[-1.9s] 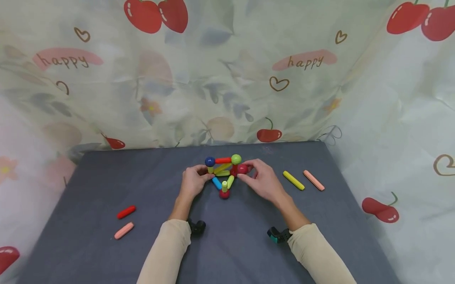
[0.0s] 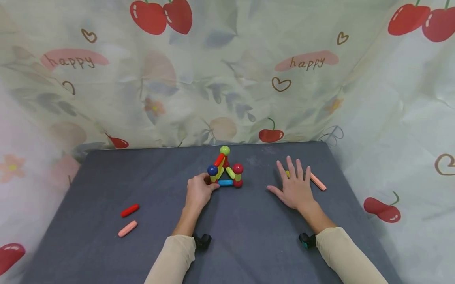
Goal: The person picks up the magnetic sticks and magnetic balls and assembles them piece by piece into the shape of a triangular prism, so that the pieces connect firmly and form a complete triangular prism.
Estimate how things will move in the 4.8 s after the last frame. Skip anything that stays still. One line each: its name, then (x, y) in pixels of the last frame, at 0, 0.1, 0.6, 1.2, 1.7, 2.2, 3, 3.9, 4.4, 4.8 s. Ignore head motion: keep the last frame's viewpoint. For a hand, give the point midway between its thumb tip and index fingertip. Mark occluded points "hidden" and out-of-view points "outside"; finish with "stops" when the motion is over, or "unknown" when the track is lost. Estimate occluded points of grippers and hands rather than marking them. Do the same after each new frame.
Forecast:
long yellow magnetic stick: (289, 175) (289, 175) (287, 177) (252, 155) (225, 162) (226, 172) (224, 174) stops
short red magnetic stick: (130, 211) (130, 211) (130, 211) (130, 211) (130, 211) (130, 211) (130, 211) (130, 211) (130, 209) (166, 172)
left hand: (217, 179) (217, 179) (217, 179) (216, 178) (216, 178) (216, 178) (216, 179) (191, 179) (135, 205) (171, 172)
right hand: (271, 173) (276, 174) (285, 174) (250, 152) (225, 159) (225, 171) (222, 170) (234, 181) stops

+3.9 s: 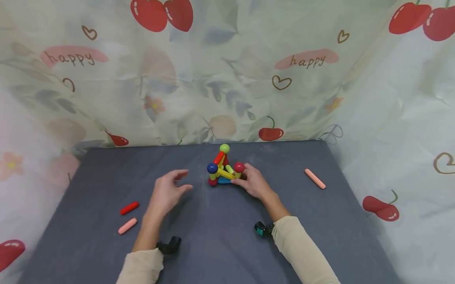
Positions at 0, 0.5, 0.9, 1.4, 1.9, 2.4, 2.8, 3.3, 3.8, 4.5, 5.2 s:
red magnetic ball: (239, 167) (239, 167) (239, 167) (239, 167) (239, 167) (236, 170) (227, 178) (209, 171) stops
long yellow magnetic stick: (226, 174) (226, 174) (226, 174) (226, 174) (226, 174) (223, 175) (219, 178) (215, 170) (215, 169) hidden hidden
short red magnetic stick: (129, 208) (130, 207) (166, 170) (225, 162) (227, 168) (224, 167) (219, 168) (214, 159) stops
long pink magnetic stick: (315, 178) (315, 178) (315, 178) (315, 178) (315, 178) (315, 178) (315, 178) (315, 178) (315, 178) (302, 174) (229, 152)
left hand: (191, 177) (135, 203) (171, 170) (227, 162) (229, 167) (218, 174) (220, 174) (213, 176) stops
right hand: (234, 180) (233, 180) (234, 180) (234, 179) (233, 179) (232, 181) (239, 167) (235, 176) (274, 166) (297, 171) (226, 153)

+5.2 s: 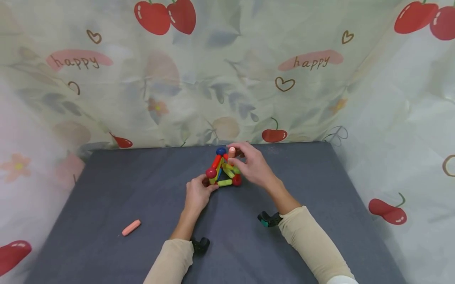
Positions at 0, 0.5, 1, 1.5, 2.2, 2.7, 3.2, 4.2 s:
long pink magnetic stick: (232, 154) (226, 173) (221, 175) (226, 177) stops
short pink magnetic stick: (131, 227) (131, 227) (131, 227) (131, 227) (137, 215) (141, 206) (222, 168) (226, 170)
left hand: (217, 179) (217, 179) (218, 179) (217, 179) (146, 203) (151, 195) (223, 163) (227, 170)
right hand: (229, 155) (224, 173) (222, 175) (235, 180) stops

